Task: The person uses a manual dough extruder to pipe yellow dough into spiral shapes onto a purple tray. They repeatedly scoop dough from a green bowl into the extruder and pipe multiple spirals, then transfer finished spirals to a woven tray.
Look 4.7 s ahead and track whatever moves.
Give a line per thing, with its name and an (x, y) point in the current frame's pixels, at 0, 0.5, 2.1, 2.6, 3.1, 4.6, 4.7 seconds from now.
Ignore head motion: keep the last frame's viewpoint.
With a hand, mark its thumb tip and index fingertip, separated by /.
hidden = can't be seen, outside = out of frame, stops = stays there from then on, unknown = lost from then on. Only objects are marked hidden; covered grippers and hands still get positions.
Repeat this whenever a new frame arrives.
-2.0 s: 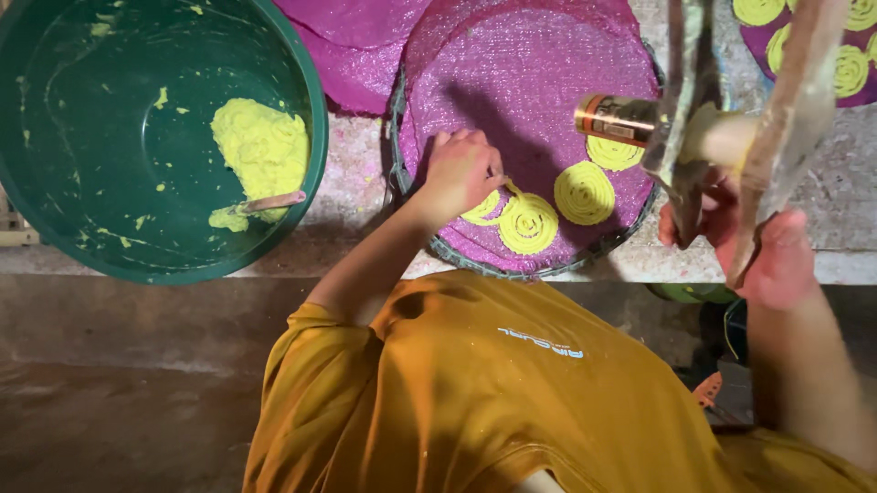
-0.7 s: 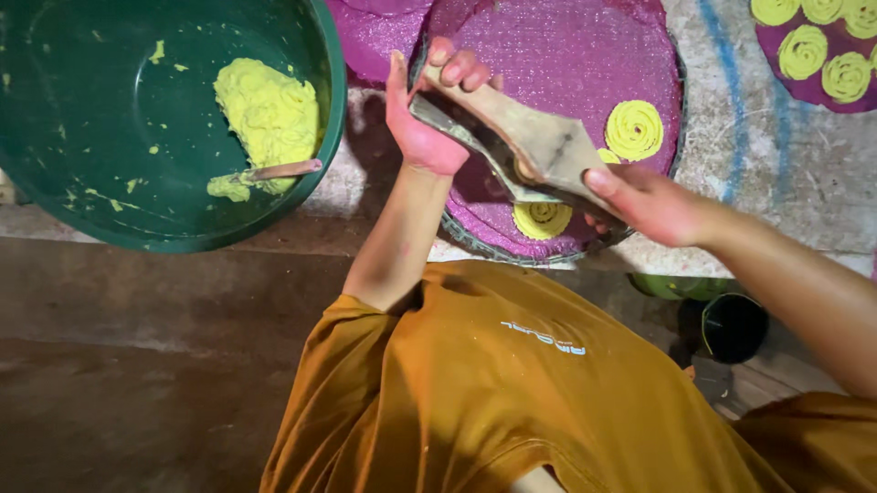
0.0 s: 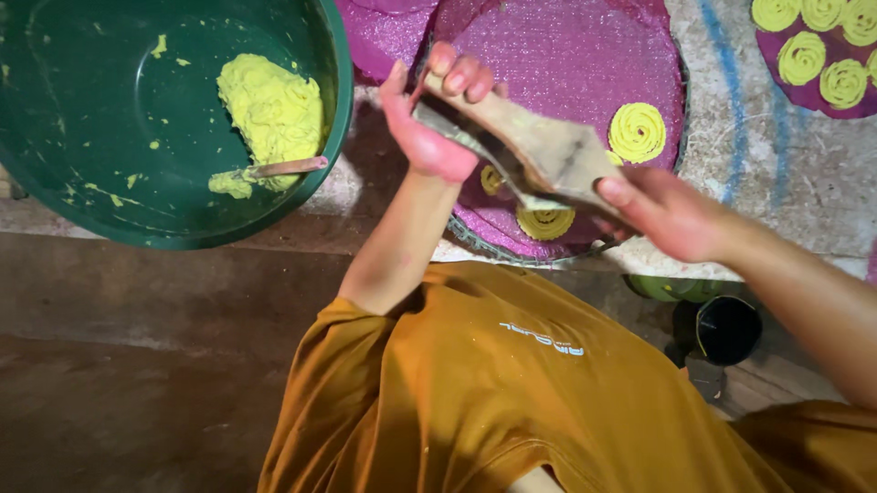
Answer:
wooden dough extruder with metal barrel: (545, 164) (541, 166) (538, 166) (580, 86) (549, 132) (630, 166) (626, 167)
right hand: (604, 183)/(604, 214) (602, 186)/(586, 219) (594, 189)/(585, 228) (641, 120)/(631, 148) (612, 173)/(590, 172) (682, 210)/(640, 218) (680, 212)/(636, 217)

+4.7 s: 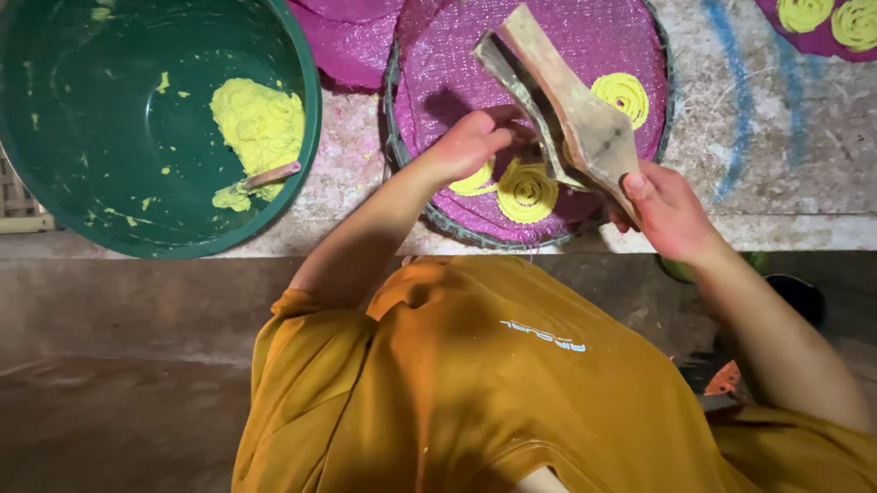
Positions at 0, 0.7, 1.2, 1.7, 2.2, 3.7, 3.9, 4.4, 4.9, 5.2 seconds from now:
wooden dough extruder with metal barrel: (578, 137) (607, 132) (646, 168) (655, 183) (689, 172) (678, 106) (547, 134) (486, 133) (483, 293) (439, 414)
round tray lined with purple mesh: (529, 110) (529, 110) (529, 110) (529, 110) (529, 110) (526, 111) (484, 122) stops
left hand: (507, 135)/(527, 120) (494, 151)/(500, 125) (500, 175)/(502, 155) (486, 164)/(493, 144) (263, 90)/(235, 65) (420, 146)/(368, 113) (398, 67)/(438, 27) (323, 67)/(373, 82) (491, 316)/(507, 269) (425, 377)/(449, 327)
right hand: (634, 177)/(602, 187) (644, 180)/(602, 192) (670, 212)/(617, 215) (680, 227)/(628, 228) (713, 223)/(655, 219) (720, 158)/(653, 167) (620, 149)/(600, 198) (547, 145)/(546, 140) (556, 318)/(545, 228) (516, 407)/(495, 377)

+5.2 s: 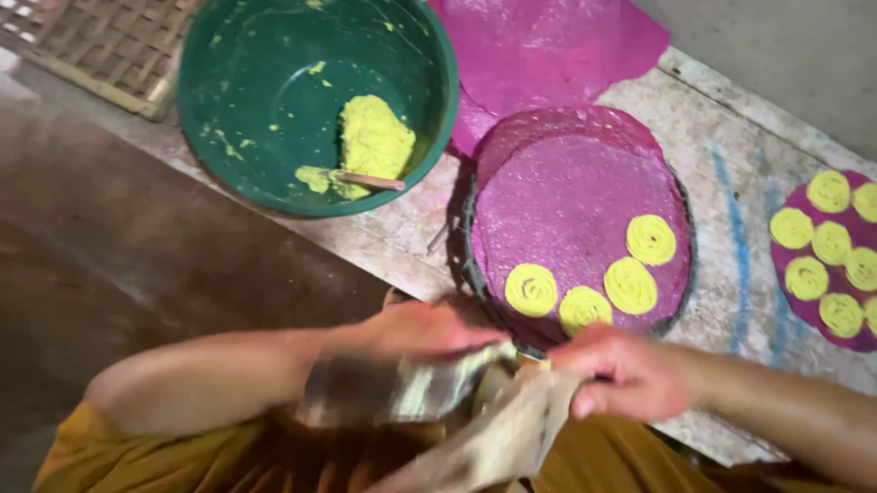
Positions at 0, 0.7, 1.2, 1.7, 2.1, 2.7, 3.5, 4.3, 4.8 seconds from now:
wooden dough extruder with metal barrel: (480, 404) (208, 145) (164, 143) (145, 126) (197, 141) (209, 122) (188, 98) (216, 57) (312, 154)
small wooden spatula: (364, 181) hidden hidden (330, 166) (269, 124) (201, 119) (211, 114) (285, 126) (304, 124)
left hand: (475, 373)/(512, 347) (218, 194)/(255, 173) (187, 141)/(158, 103) (151, 122)/(132, 85) (215, 143)/(184, 81) (225, 139)/(210, 76) (205, 114)/(187, 51) (236, 73)/(178, 12) (302, 200)/(335, 174)
right hand: (580, 412)/(547, 398) (341, 77)/(317, 39) (346, 132)/(333, 121) (343, 168)/(327, 163) (243, 118)/(255, 117) (230, 119)/(226, 107) (242, 134)/(243, 113) (292, 145)/(284, 110) (336, 141)/(351, 75)

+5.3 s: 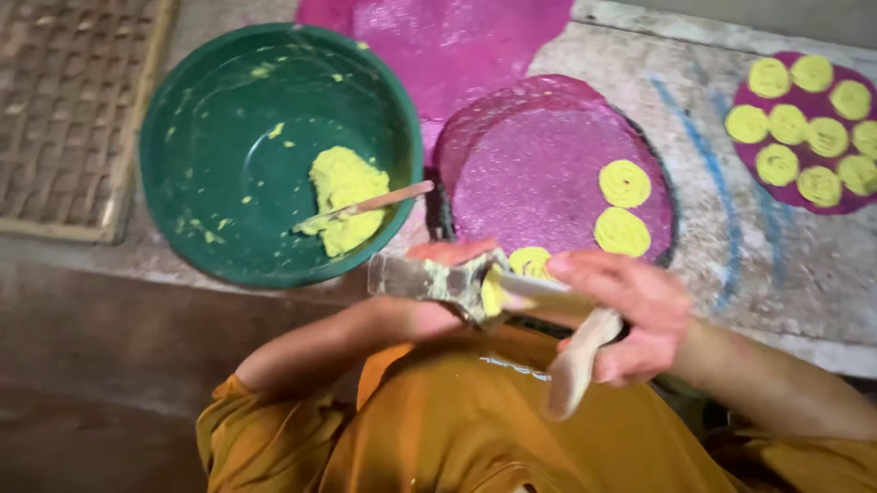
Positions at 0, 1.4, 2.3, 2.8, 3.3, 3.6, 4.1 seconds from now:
wooden dough extruder with metal barrel: (514, 292) (680, 199) (598, 229) (579, 213) (586, 212) (583, 193) (610, 194)
left hand: (504, 308)/(500, 277) (437, 165)/(441, 111) (509, 140)/(559, 109) (489, 125)/(506, 125) (486, 115)/(512, 118) (486, 88)/(513, 96) (506, 92)/(529, 99)
right hand: (571, 347)/(589, 339) (661, 290)/(658, 226) (671, 247)/(604, 276) (635, 235)/(608, 274) (649, 239)/(623, 278) (635, 226)/(614, 260) (667, 222)/(642, 255)

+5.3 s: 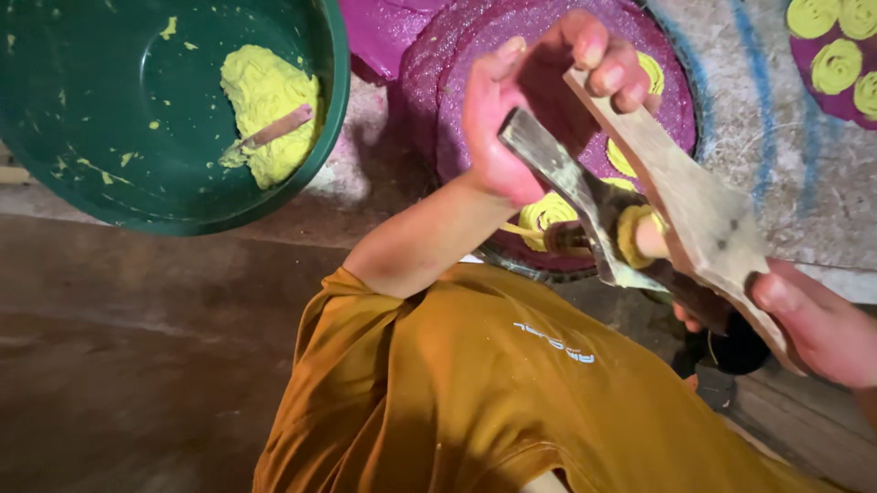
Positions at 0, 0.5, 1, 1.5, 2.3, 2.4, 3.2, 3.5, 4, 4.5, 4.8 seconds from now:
wooden dough extruder with metal barrel: (658, 233) (640, 177) (580, 128) (521, 138) (621, 229) (640, 219) (631, 191) (667, 169) (734, 181) (747, 202) (739, 204)
left hand: (514, 47)/(570, 77) outside/(565, 27) unknown
right hand: (761, 274)/(689, 287) (716, 222)/(663, 248) (638, 165)/(610, 168) (584, 174)/(558, 183) (701, 261)/(638, 285) (718, 254)/(654, 276) (737, 250)/(638, 247) (764, 241)/(654, 221) (804, 252)/(695, 228) (802, 271)/(687, 233) (787, 270)/(678, 234)

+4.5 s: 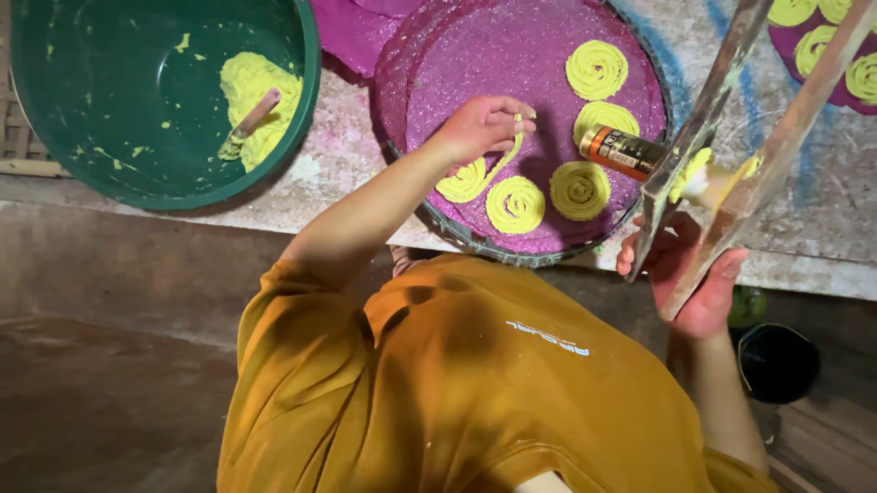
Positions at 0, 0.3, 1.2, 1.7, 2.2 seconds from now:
wooden dough extruder with metal barrel: (702, 181) (699, 183) (697, 176) (691, 152) (658, 148)
left hand: (524, 127)/(531, 119) (508, 108)/(518, 108) (295, 72)/(295, 51) (387, 144)/(406, 92) (439, 126)/(450, 64)
right hand: (753, 259)/(646, 217) (744, 257)/(641, 218) (740, 249)/(650, 216) (728, 234)/(639, 202) (693, 222)/(618, 193)

